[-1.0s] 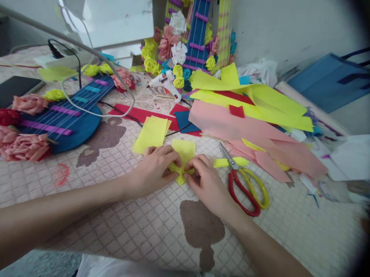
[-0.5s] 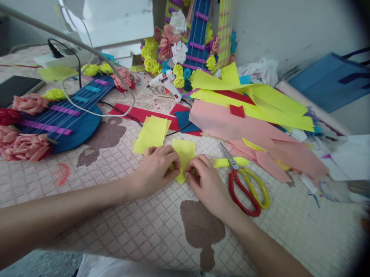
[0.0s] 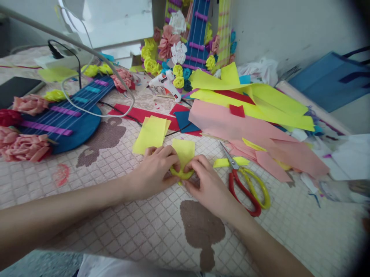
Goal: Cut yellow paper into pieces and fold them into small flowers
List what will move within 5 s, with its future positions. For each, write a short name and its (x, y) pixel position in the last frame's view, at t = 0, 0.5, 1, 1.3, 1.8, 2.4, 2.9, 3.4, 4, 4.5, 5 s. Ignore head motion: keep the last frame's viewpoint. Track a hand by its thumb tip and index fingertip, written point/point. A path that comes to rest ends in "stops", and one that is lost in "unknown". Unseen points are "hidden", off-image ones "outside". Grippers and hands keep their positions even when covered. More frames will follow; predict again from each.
left hand: (176, 176)/(177, 172) (176, 173)/(176, 170) (174, 171)/(176, 173) (177, 175)/(176, 173) (176, 174)/(176, 173) (182, 178)/(184, 175) (181, 182)/(184, 170) (181, 184)/(183, 170) (179, 178)/(183, 168) (177, 167)/(180, 161) (170, 161)/(173, 160)
right hand: (187, 180)/(186, 176) (191, 174)/(187, 174) (190, 173)/(186, 174) (188, 179)/(184, 174) (185, 176)/(184, 174) (185, 177)/(186, 173) (185, 178)/(187, 167) (190, 176)/(188, 167) (200, 170)/(193, 164) (198, 170)/(193, 163) (195, 180)/(186, 173)

